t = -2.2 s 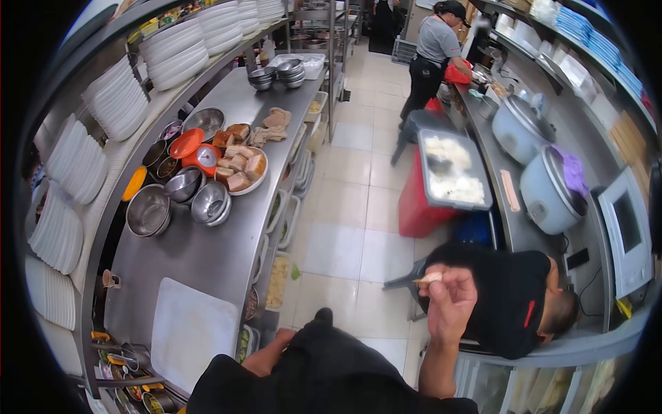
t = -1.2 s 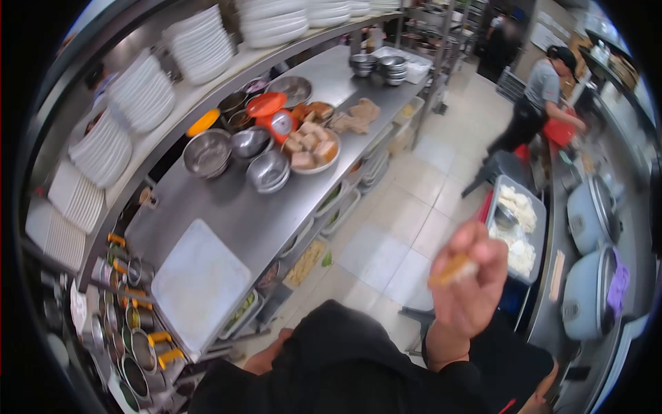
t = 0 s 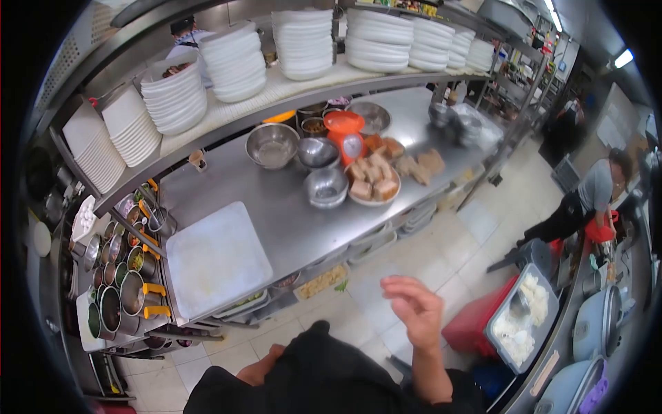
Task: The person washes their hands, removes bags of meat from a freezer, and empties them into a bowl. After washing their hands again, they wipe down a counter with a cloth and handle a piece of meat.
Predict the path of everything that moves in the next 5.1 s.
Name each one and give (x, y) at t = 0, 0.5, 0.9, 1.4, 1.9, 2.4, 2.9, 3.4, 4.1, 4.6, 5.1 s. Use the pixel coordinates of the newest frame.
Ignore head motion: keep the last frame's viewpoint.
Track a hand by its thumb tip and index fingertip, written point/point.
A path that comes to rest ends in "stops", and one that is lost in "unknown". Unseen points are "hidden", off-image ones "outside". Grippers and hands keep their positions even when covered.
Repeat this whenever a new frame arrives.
left hand: (292, 351)/(289, 351) (290, 353)/(286, 354) (289, 353)/(285, 352) (288, 352)/(285, 352) (287, 345)/(284, 345) (287, 331)/(286, 331) (314, 302)/(312, 304) (346, 309)/(341, 309) (369, 296)/(366, 295) (430, 233)/(427, 237) (423, 244)/(421, 244)
right hand: (392, 306)/(389, 292) (367, 372)/(369, 374) (367, 368)/(367, 371) (368, 358)/(368, 361) (365, 359)/(368, 362) (367, 355)/(371, 357) (382, 341)/(384, 345) (405, 347)/(410, 348) (430, 333)/(430, 337) (472, 284)/(473, 289) (483, 265)/(482, 272)

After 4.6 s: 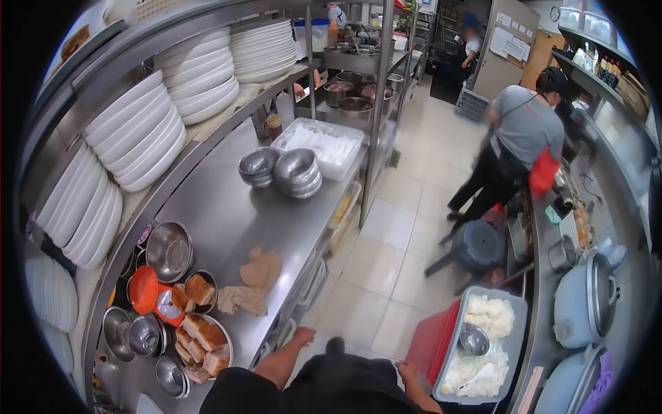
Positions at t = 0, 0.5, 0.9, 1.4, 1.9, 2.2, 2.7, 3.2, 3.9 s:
left hand: (314, 333)/(315, 337) (314, 345)/(314, 344) (343, 339)/(340, 339) (335, 314)/(333, 312) (330, 311)/(327, 312) (328, 318)/(327, 319) (328, 323)/(324, 325) (325, 319)/(323, 323) (329, 318)/(325, 321)
right hand: (394, 364)/(399, 365) (404, 324)/(407, 327) (419, 293)/(423, 292) (416, 302)/(418, 305) (409, 301)/(412, 304) (406, 301)/(409, 302) stops

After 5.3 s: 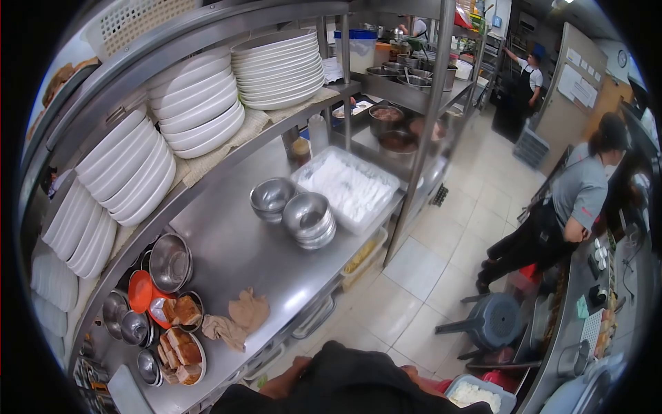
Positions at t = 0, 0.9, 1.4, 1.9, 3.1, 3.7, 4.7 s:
left hand: (313, 364)/(309, 365) (311, 365)/(308, 366) (332, 330)/(331, 332) outside unknown
right hand: (395, 368)/(399, 369) (393, 367)/(398, 369) (394, 368)/(397, 368) (394, 369)/(396, 369) (398, 370)/(399, 371) (421, 367)/(419, 368) (468, 2)/(462, 4)

